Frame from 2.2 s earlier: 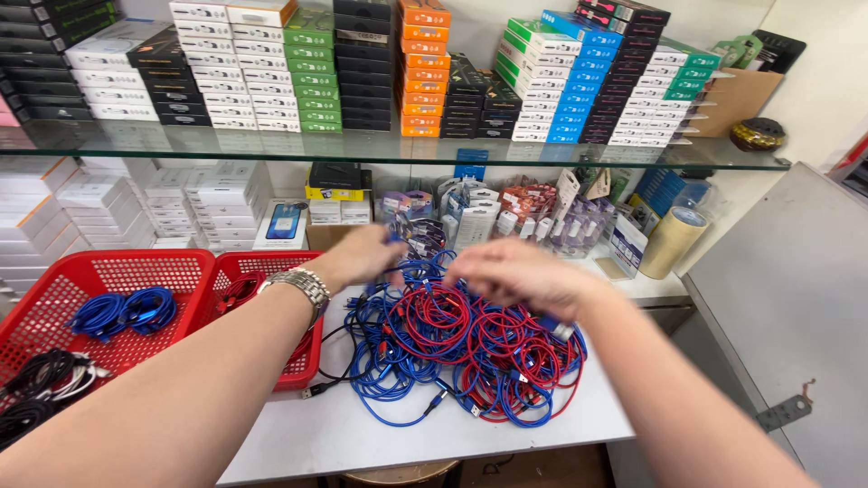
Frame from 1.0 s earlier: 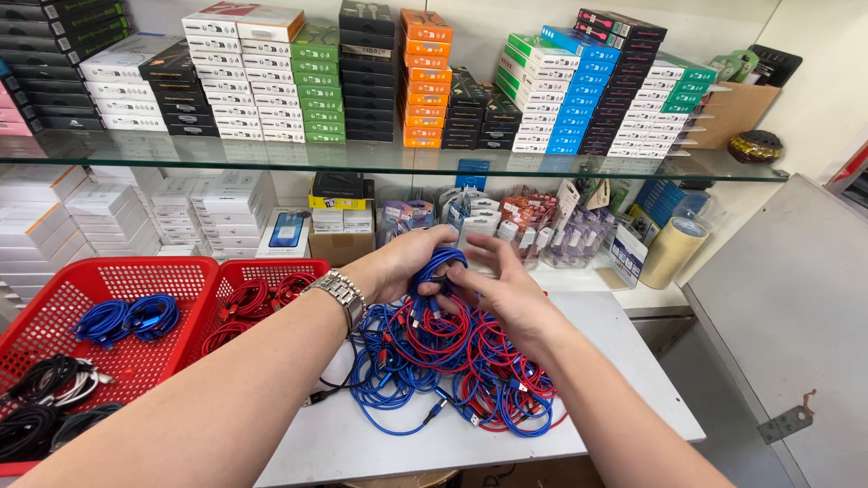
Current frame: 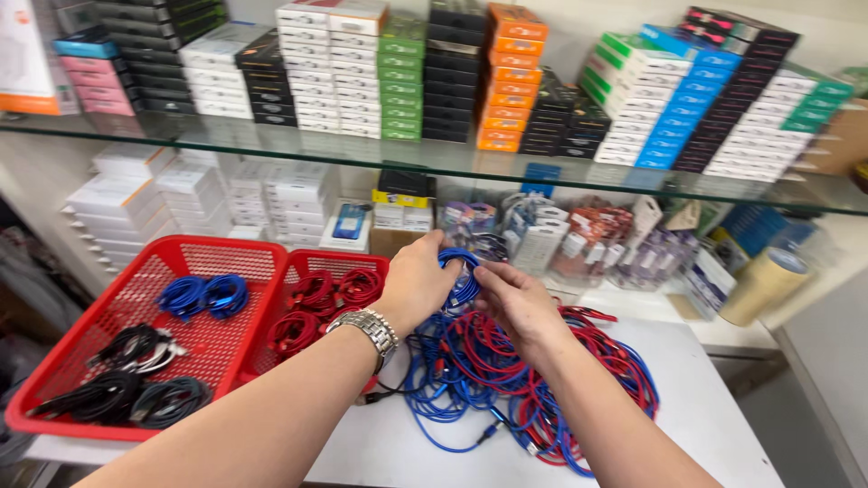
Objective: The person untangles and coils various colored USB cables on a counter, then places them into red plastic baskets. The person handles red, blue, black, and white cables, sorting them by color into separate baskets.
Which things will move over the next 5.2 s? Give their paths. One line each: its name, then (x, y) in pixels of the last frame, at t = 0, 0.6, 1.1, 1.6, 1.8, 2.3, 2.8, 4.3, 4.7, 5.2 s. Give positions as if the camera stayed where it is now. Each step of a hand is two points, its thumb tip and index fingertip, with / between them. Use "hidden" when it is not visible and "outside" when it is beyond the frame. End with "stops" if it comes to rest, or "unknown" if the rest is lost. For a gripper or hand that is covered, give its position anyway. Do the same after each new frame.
blue braided USB cable: (458, 275) (268, 265) (261, 285) (256, 291) (257, 299) stops
red braided USB cable: (481, 346) (481, 346) (481, 346) (481, 346) (481, 346) (481, 346) (481, 346) (494, 296) (522, 237) (478, 273)
left hand: (461, 260)/(447, 247) (244, 266)/(249, 265) (252, 297)/(255, 297) (237, 296)/(236, 297) (223, 292)/(228, 304) (269, 233)/(280, 246) (430, 254)/(436, 267) (493, 248)/(490, 258) (490, 199)/(502, 198) (479, 230)/(479, 272)
right hand: (480, 272)/(474, 266) (286, 253)/(284, 255) (259, 263)/(261, 260) (277, 280)/(275, 273) (267, 270)/(270, 265) (279, 231)/(280, 244) (461, 275)/(461, 281) (605, 305)/(607, 293) (542, 274)/(533, 277) (496, 270)/(490, 286)

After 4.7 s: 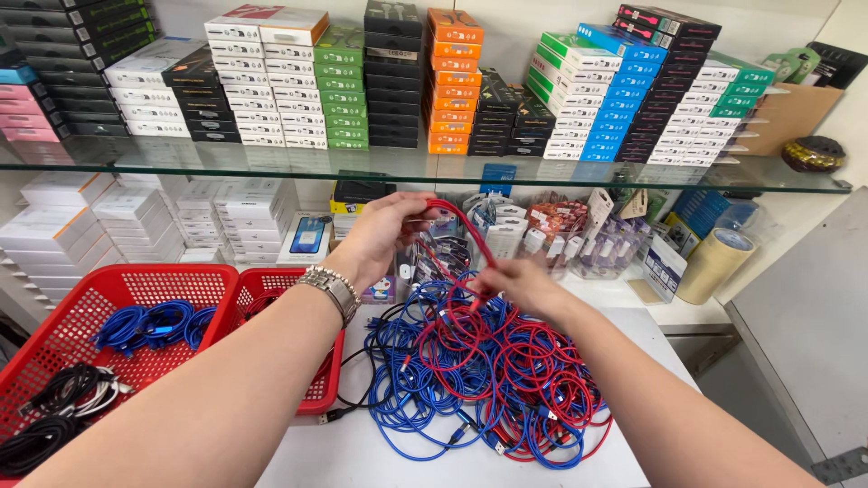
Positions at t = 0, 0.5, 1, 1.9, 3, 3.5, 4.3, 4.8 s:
red braided USB cable: (458, 237) (418, 278) (397, 228) (454, 272) (517, 282) (444, 276) (476, 266) (496, 284)
left hand: (419, 202)/(432, 201) (415, 234)/(419, 276) (403, 189)/(428, 199) (441, 256)/(440, 252) (520, 253)/(525, 262) (439, 224)/(458, 238) (377, 207)/(397, 216) (487, 258)/(498, 281)
right hand: (479, 272)/(473, 276) (429, 273)/(427, 290) (458, 346)/(446, 306) (498, 235)/(493, 237) (547, 297)/(529, 299) (600, 345)/(583, 366) (593, 335)/(601, 340) (491, 294)/(495, 274)

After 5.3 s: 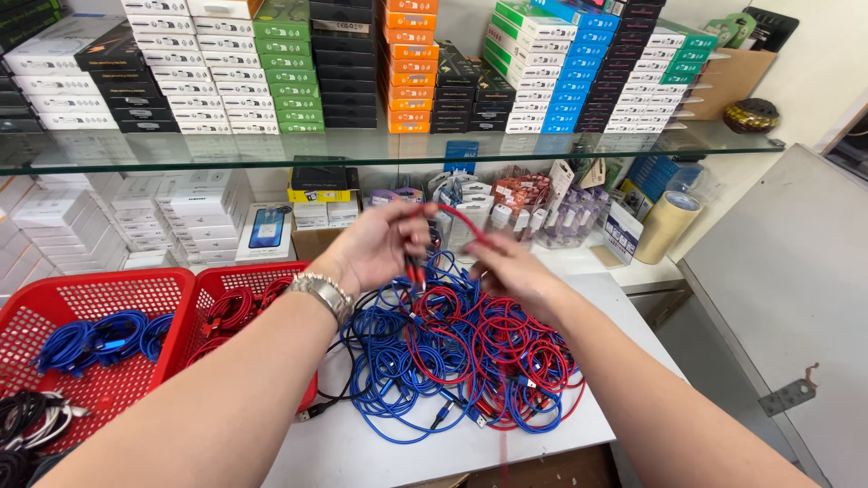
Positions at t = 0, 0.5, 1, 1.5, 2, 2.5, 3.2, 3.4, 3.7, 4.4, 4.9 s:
red braided USB cable: (437, 230) (415, 213) (356, 235) (437, 238) (391, 263) (408, 221) (428, 209) (413, 244) (430, 245) (400, 308) (400, 236)
left hand: (415, 200)/(430, 212) (393, 200)/(405, 222) (362, 198)/(375, 206) (438, 186)/(455, 211) (407, 243)/(409, 269) (403, 176)/(420, 185) (413, 164)/(437, 167) (426, 233)/(424, 243) (440, 205)/(450, 229) (445, 281)/(429, 311) (411, 202)/(423, 209)
right hand: (478, 248)/(465, 255) (503, 200)/(502, 205) (373, 310)/(356, 334) (459, 206)/(463, 219) (463, 219)/(452, 237) (429, 294)/(415, 314) (441, 279)/(425, 291) (446, 256)/(434, 272) (506, 227)/(497, 235) (460, 278)/(451, 283) (413, 286)/(407, 287)

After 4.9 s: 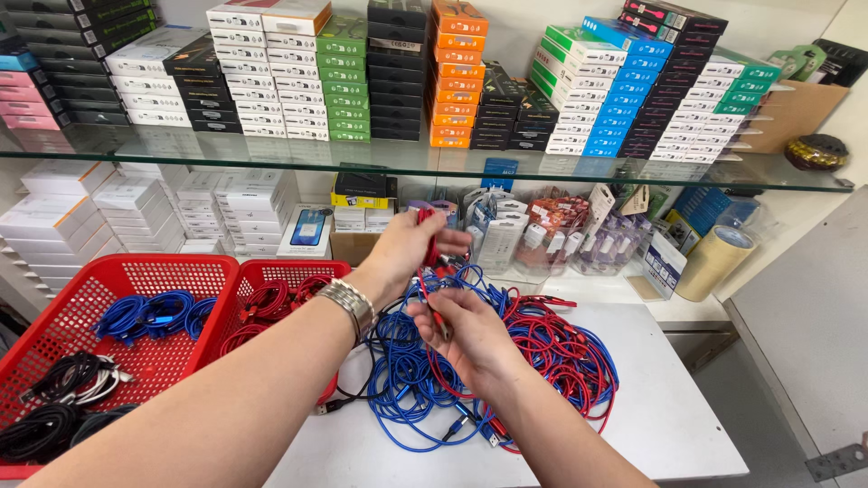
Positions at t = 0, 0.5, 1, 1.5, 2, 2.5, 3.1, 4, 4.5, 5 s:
red braided USB cable: (429, 244) (446, 278) (459, 302) (476, 318) (470, 329) (445, 299) (318, 281) (272, 291) stops
left hand: (442, 212)/(454, 220) (468, 248)/(467, 275) (491, 275)/(477, 280) (473, 325)/(485, 305) (472, 342)/(478, 316) (446, 292)/(436, 274) (292, 285)/(294, 282) (271, 269)/(273, 271) (402, 266)/(404, 272) (464, 280)/(466, 286)
right hand: (436, 293)/(430, 294) (468, 269)/(472, 257) (485, 285)/(477, 281) (476, 309)/(472, 310) (479, 329)/(482, 330) (457, 299)/(460, 284) (338, 276)/(340, 268) (286, 265)/(294, 255) (454, 288)/(455, 284) (519, 360)/(557, 321)

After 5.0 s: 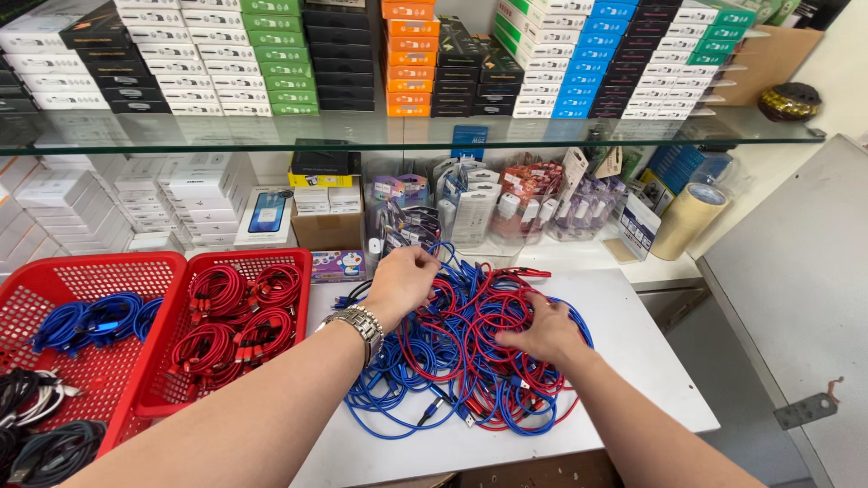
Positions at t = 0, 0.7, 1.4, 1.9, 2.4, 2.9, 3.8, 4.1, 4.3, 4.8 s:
tangled bunch of red cables: (509, 325) (540, 242) (643, 256) (618, 326) (523, 403) stops
blue braided USB cable: hidden hidden hidden (486, 252) (442, 210) (462, 235) (478, 252) (449, 247) (456, 234) (469, 240)
left hand: (434, 262)/(437, 268) (513, 320)/(501, 295) (493, 314)/(500, 291) (480, 215)/(482, 218) (429, 167)/(433, 165) (458, 242)/(481, 251) (481, 265)/(484, 260) (458, 253)/(464, 261) (465, 253)/(466, 261) (416, 239)/(414, 248)
right hand: (498, 339)/(536, 295) (545, 234)/(541, 222) (639, 256)/(627, 249) (603, 351)/(614, 325) (459, 283)/(455, 292) (529, 192)/(518, 200) (505, 239)/(497, 249) (505, 236)/(494, 246) (472, 246)/(464, 248) (563, 222)/(547, 234)

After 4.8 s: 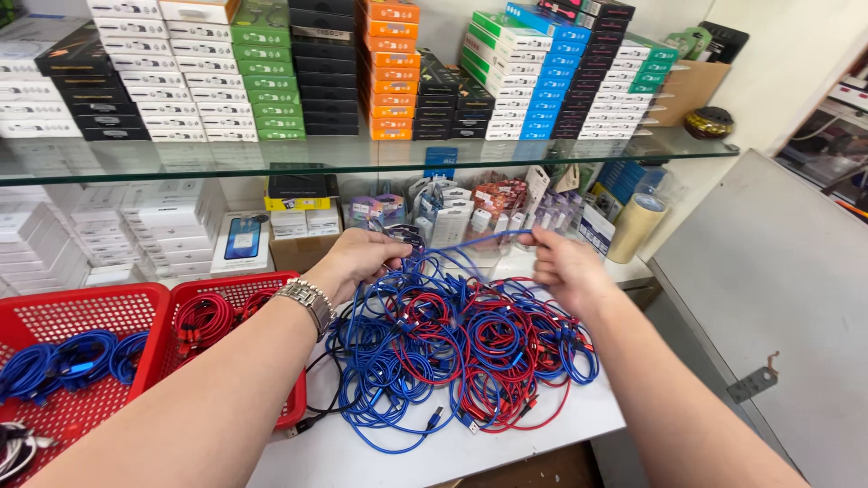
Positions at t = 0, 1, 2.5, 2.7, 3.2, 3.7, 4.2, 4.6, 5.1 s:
blue braided USB cable: (454, 248) (461, 248) (480, 244) (480, 239) (483, 264) (480, 255) (500, 232) (487, 268) (501, 261)
left hand: (405, 250)/(403, 259) (444, 250)/(442, 255) (465, 243)/(474, 249) (446, 233)/(453, 234) (441, 224)/(435, 226) (444, 216)/(457, 224) (480, 223)/(472, 217) (469, 260)/(466, 273) (469, 257)/(456, 279)
right hand: (537, 226)/(524, 238) (490, 225)/(467, 230) (504, 261)/(494, 264) (522, 257)/(509, 273) (523, 285)/(516, 298) (509, 258)/(518, 300) (537, 250)/(521, 256) (547, 268)/(546, 246) (551, 267)/(544, 263)

